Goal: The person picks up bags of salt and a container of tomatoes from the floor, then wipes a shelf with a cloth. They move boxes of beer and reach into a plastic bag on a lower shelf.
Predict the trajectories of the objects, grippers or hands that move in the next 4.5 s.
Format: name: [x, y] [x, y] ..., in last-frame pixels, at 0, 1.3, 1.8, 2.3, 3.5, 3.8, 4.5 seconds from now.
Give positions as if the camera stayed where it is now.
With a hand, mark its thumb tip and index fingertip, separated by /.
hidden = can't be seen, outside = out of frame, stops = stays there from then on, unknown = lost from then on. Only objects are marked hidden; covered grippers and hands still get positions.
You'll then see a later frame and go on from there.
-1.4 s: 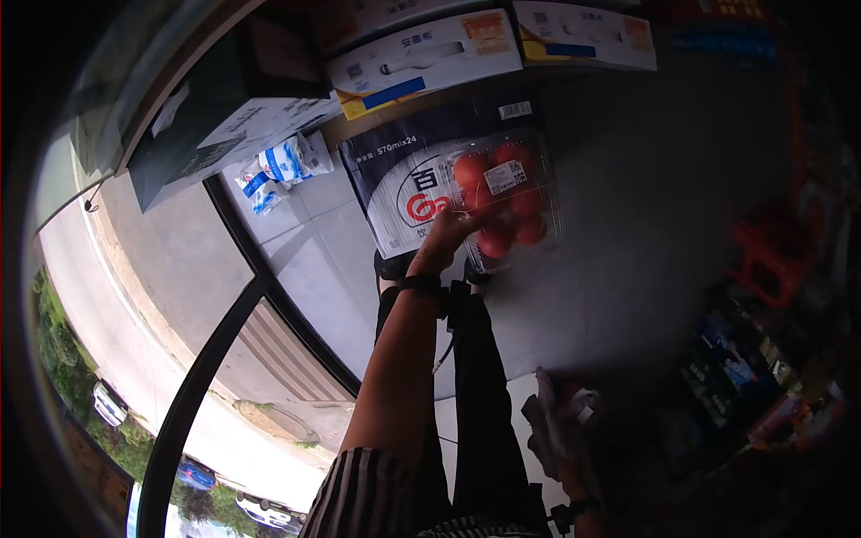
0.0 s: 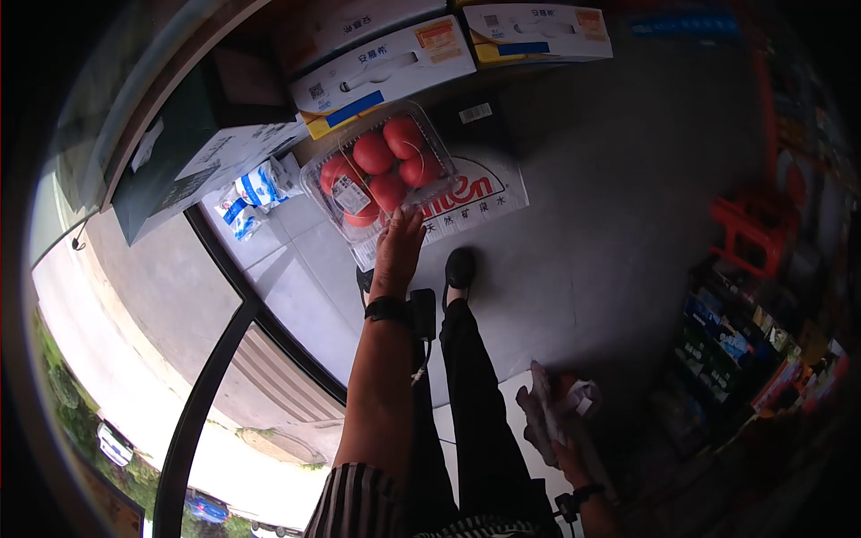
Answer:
clear plastic container of tomatoes: [378, 172] [516, 295] [516, 295] [516, 295] hidden hidden hidden
grey-pink cleaning cloth: [545, 414] [696, 469] outside [764, 507] [837, 334] [822, 359] [778, 403]
left hand: [394, 215]/[413, 206] [653, 520]/[694, 466] outside [769, 508]/[773, 483] [841, 330]/[835, 320] [833, 349]/[823, 344] [779, 402]/[772, 398]
right hand: [549, 444]/[556, 432] [710, 487]/[691, 456] outside/[718, 528] [738, 508]/[742, 481] [839, 339]/[835, 334] [823, 360]/[819, 354] [781, 408]/[778, 406]

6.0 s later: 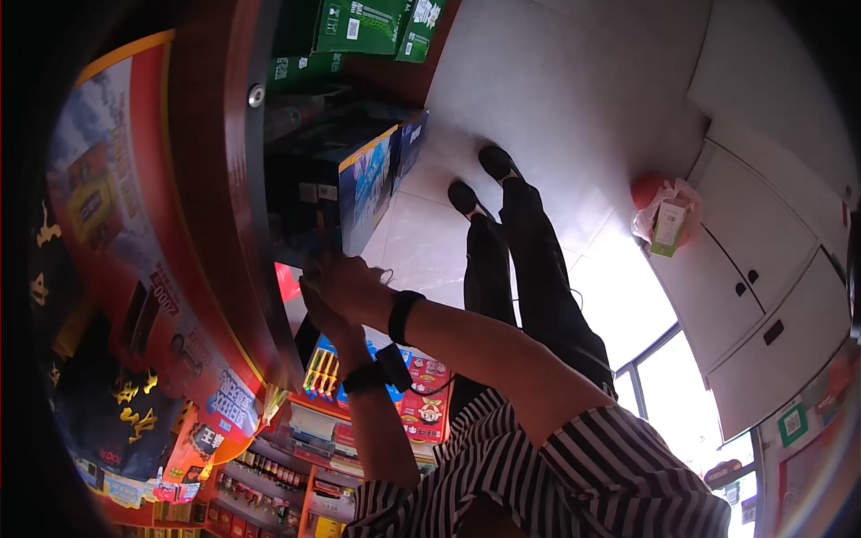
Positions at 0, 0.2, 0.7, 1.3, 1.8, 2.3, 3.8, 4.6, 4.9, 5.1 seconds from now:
grey-pink cleaning cloth: [318, 269] hidden hidden hidden [293, 241] [302, 184] [254, 253] [300, 109] [284, 82] [257, 52]
left hand: [333, 284]/[313, 271] [310, 287]/[302, 268] [268, 203]/[256, 196] [273, 179]/[260, 161] [290, 266]/[273, 258] [311, 174]/[298, 154] [255, 241]/[254, 237] [277, 114]/[247, 108] [260, 40]/[253, 38] [273, 3]/[271, 4]
right hand: [318, 287]/[316, 273] [306, 282]/[297, 262] [325, 259]/[306, 231] [327, 257]/[311, 230] [328, 259]/[311, 231] [421, 209]/[406, 165] [480, 234]/[474, 219] [498, 224]/[491, 210] [520, 208]/[514, 195] [554, 196]/[548, 183]

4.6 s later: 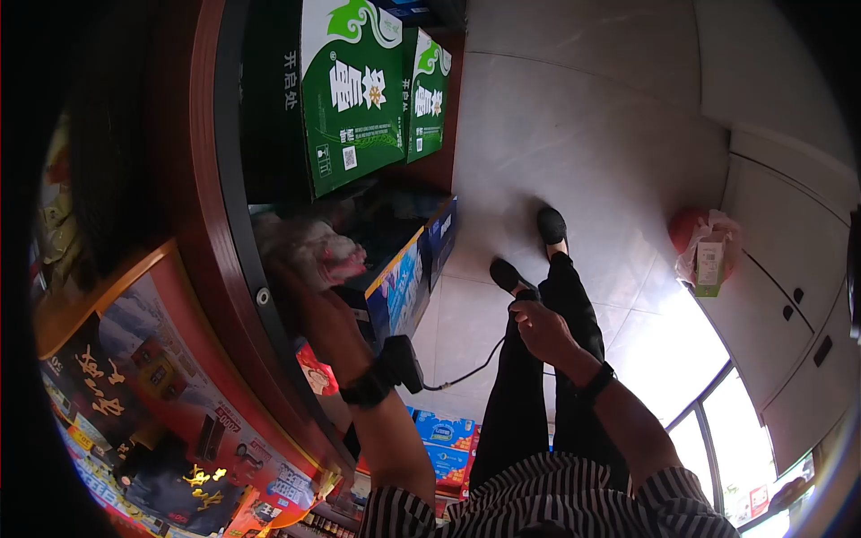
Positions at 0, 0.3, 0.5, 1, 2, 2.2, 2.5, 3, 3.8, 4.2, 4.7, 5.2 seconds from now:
grey-pink cleaning cloth: [316, 252] [302, 212] [267, 193] [257, 98] [308, 209] [319, 228] [333, 253] [297, 37] [292, 161] [313, 169] [347, 183] hidden
left hand: [295, 263]/[270, 253] [269, 176]/[263, 170] [268, 141]/[268, 138] [254, 74]/[266, 79] [257, 76]/[262, 88] [280, 159]/[287, 169] [303, 231]/[304, 241] [327, 36]/[296, 10] [259, 130]/[254, 135] [266, 116]/[278, 122] [319, 164]/[308, 160] unknown
right hand: [523, 321]/[516, 308] [542, 305]/[535, 291] [574, 287]/[567, 273] [606, 253]/[600, 237] [706, 129]/[696, 121] [711, 117]/[701, 111] [701, 116]/[689, 109] [713, 116]/[702, 108] [699, 114]/[688, 107] [690, 98]/[678, 90] [706, 70]/[695, 66] [753, 23]/[741, 14]

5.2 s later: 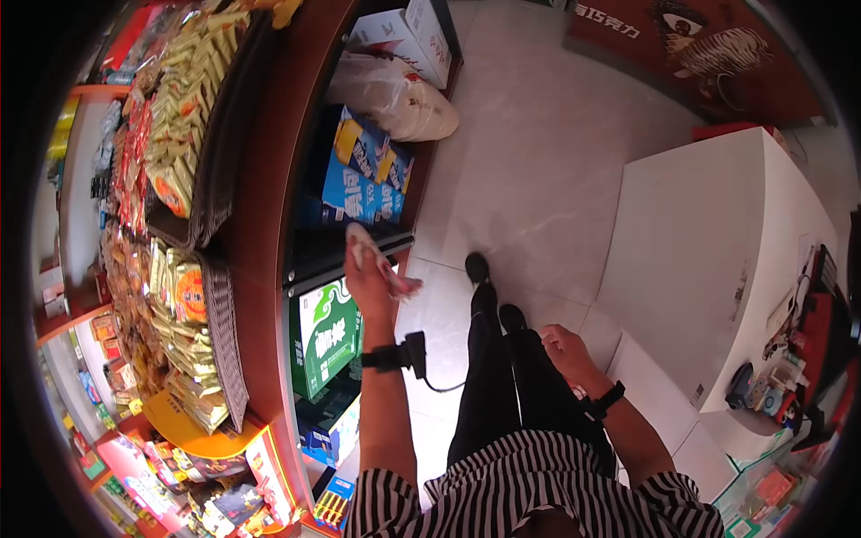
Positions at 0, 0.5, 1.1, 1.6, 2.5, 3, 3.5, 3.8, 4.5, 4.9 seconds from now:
grey-pink cleaning cloth: [377, 262] [322, 157] [296, 148] [282, 208] [409, 171] [327, 370] [323, 406] [291, 448] outside outside
left hand: [366, 250]/[354, 238] [331, 142]/[320, 129] [295, 124]/[294, 101] [275, 173]/[267, 174] [368, 133]/[355, 92] [304, 417]/[278, 409] [305, 469]/[280, 459] [306, 484]/[284, 480] outside outside
right hand: [546, 341]/[544, 331] [534, 265]/[532, 257] [525, 231]/[520, 226] [526, 212]/[522, 207] [408, 134]/[392, 136] [311, 377]/[301, 355] [326, 404]/[317, 385] [313, 425]/[284, 408] outside outside

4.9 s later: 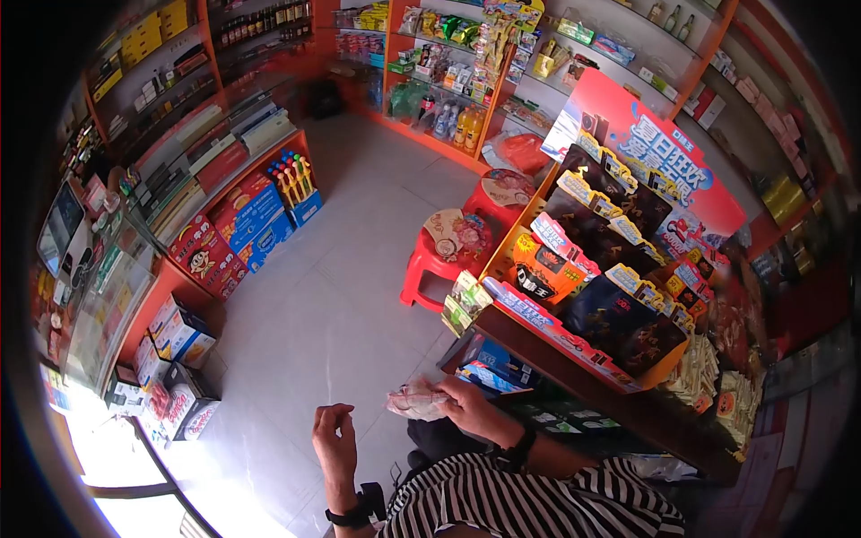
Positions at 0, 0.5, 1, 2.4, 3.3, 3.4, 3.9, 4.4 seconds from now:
grey-pink cleaning cloth: [418, 399] [355, 273] [342, 164] [483, 141] [507, 187] stops
left hand: [345, 418]/[347, 411] [274, 262]/[276, 245] [323, 156]/[332, 148] [480, 96]/[485, 100] [521, 136]/[522, 129] [527, 137]/[525, 129] [527, 146]/[531, 140] [543, 162]/[548, 161]
right hand: [438, 402]/[433, 390] [370, 263]/[367, 256] [346, 149]/[346, 145] [490, 129]/[495, 133] [501, 150]/[508, 153] [493, 149]/[498, 151] [496, 157]/[501, 160] [511, 170]/[518, 173]

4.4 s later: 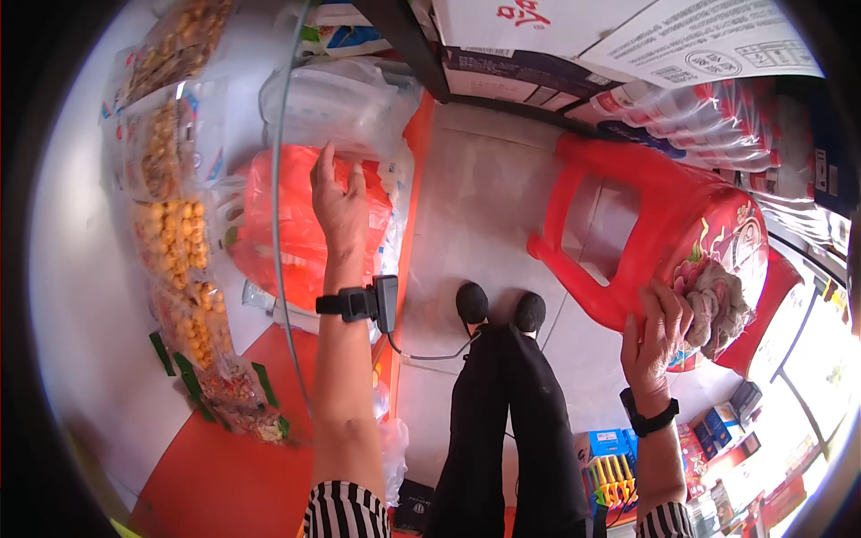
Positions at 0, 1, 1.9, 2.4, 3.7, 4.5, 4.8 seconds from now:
left hand: [355, 164]/[331, 143] [363, 120]/[357, 103] [363, 132]/[351, 114] [333, 152]/[330, 141] [355, 133]/[362, 131] [387, 161]/[388, 164] [383, 152]/[380, 152]

